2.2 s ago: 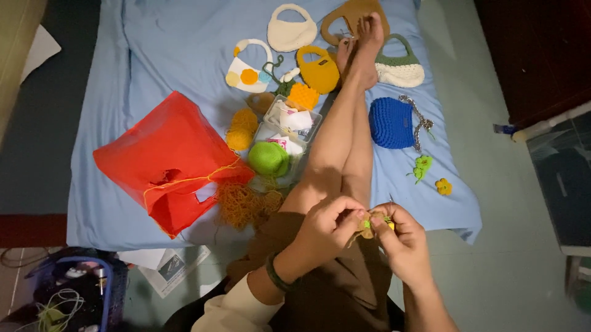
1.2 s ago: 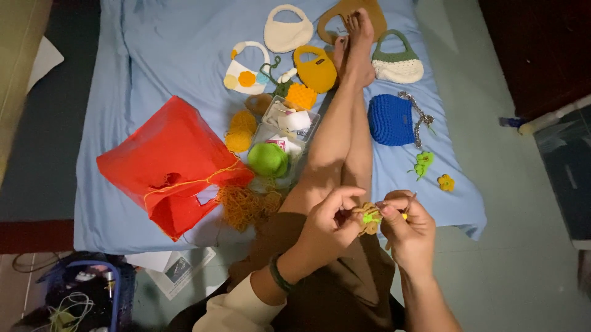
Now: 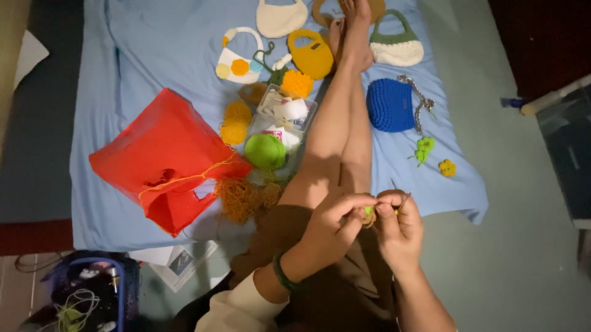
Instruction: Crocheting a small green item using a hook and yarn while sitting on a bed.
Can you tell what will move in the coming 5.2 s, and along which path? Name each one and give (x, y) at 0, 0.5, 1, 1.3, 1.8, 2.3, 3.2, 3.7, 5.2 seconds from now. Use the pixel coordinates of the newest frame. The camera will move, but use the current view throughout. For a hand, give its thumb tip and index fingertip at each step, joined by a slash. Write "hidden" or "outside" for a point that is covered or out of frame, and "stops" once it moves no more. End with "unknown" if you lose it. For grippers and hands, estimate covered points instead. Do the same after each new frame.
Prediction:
tan crochet flower with green center: (368, 215) (355, 199) (354, 179) (361, 185) (361, 192) (367, 201) (357, 206) (361, 206) (367, 202)
yellow-handled crochet hook: (396, 211) (381, 176) (376, 163) (374, 159) (382, 153) stops
left hand: (361, 210)/(375, 198) (355, 197)/(357, 188) (347, 178)/(343, 174) (361, 185)/(360, 166) (360, 193)/(352, 169) (363, 204)/(358, 175) (360, 195)/(367, 192) (356, 195)/(363, 192) (356, 191)/(363, 186)
right hand: (382, 202)/(376, 202) (358, 194)/(359, 193) (388, 172)/(391, 166) (371, 165)/(378, 155) (382, 197)/(378, 200) (391, 199)/(384, 205) (377, 216)/(367, 204) (372, 223)/(365, 213) (362, 220)/(362, 212)

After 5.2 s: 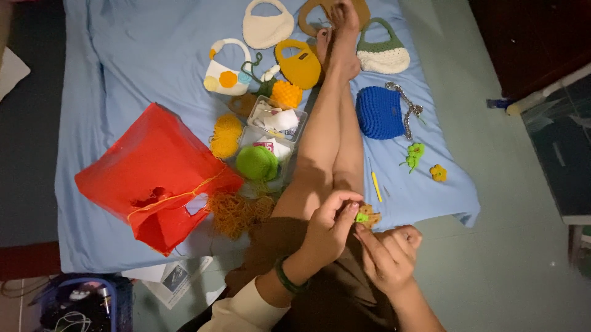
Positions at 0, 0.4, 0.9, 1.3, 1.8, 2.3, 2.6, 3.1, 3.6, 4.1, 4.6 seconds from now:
tan crochet flower with green center: (365, 217) (365, 212) (348, 200) (345, 195) (357, 196) (360, 202) (362, 205) (361, 204) (358, 207) (352, 211) (358, 223)
yellow-handled crochet hook: (376, 186) (376, 186) (376, 186) (368, 160) (380, 166) (397, 175) (383, 230) (377, 236) (374, 235) (373, 238) (392, 236)
left hand: (354, 206)/(360, 201) (351, 211)/(361, 214) (337, 204)/(341, 197) (336, 201)/(338, 190) (348, 208)/(354, 192) (348, 205)/(358, 196) (349, 209)/(360, 198) (342, 213)/(363, 200) (343, 212)/(358, 203) (342, 215)/(347, 193) (345, 220)/(352, 208)
right hand: (361, 235)/(361, 228) (365, 234)/(364, 225) (324, 261)/(321, 252) (370, 163)/(371, 161) (364, 169)/(366, 165) (398, 174)/(389, 169) (396, 225)/(390, 203) (355, 218)/(367, 214) (360, 217)/(364, 220) (359, 225)/(360, 219) (375, 215)/(374, 223)

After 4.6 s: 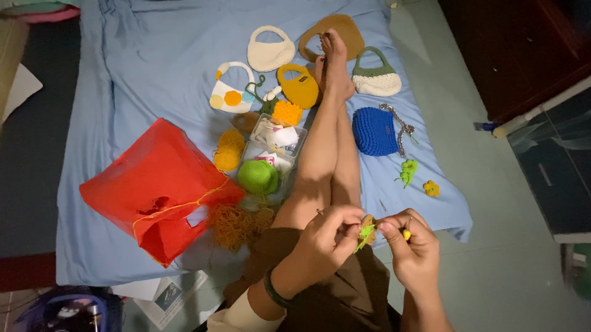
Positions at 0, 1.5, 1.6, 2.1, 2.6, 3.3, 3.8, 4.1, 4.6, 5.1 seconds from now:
tan crochet flower with green center: (367, 231) (366, 220) (366, 220) (362, 216) (358, 214) (361, 214) (360, 215) (361, 217) (359, 221) (360, 226)
yellow-handled crochet hook: (406, 234) (358, 278) (358, 278) (394, 250) (371, 239) stops
left hand: (355, 227)/(362, 216) (350, 222)/(359, 216) (350, 224)/(360, 217) (350, 221)/(356, 215) (345, 216)/(351, 212) (348, 218)/(357, 212) (348, 217)/(353, 209) (347, 219)/(355, 212) (347, 221)/(355, 216) (348, 225)/(358, 218)
right hand: (382, 223)/(381, 231) (346, 261)/(341, 253) (345, 263)/(341, 254) (397, 252)/(393, 249) (369, 245)/(362, 225) (374, 243)/(364, 223) (372, 240)/(368, 223) (375, 240)/(365, 223) (378, 244)/(363, 226) (375, 246)/(363, 231)

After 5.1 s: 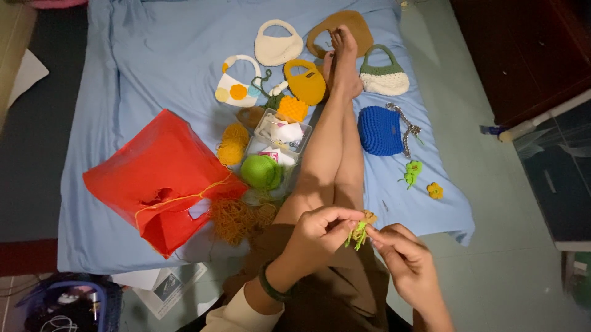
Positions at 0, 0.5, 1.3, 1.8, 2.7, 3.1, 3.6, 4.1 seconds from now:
tan crochet flower with green center: (363, 225) (363, 226) (366, 226) (366, 226) (366, 235) (363, 238) (360, 249) (363, 250)
yellow-handled crochet hook: (375, 240) (374, 239) (378, 239) (377, 238) (391, 249) (383, 242) (383, 249) (384, 252)
left hand: (351, 223)/(361, 217) (351, 225)/(361, 218) (353, 224)/(368, 216) (353, 230)/(371, 215) (356, 231)/(373, 225) (352, 233)/(369, 228) (348, 242)/(369, 239) (351, 243)/(371, 241)
right hand: (377, 245)/(365, 230) (379, 243)/(367, 230) (379, 244)/(368, 234) (376, 242)/(368, 234) (380, 248)/(376, 243) (385, 247)/(378, 243) (386, 253)/(380, 254) (388, 258)/(380, 255)

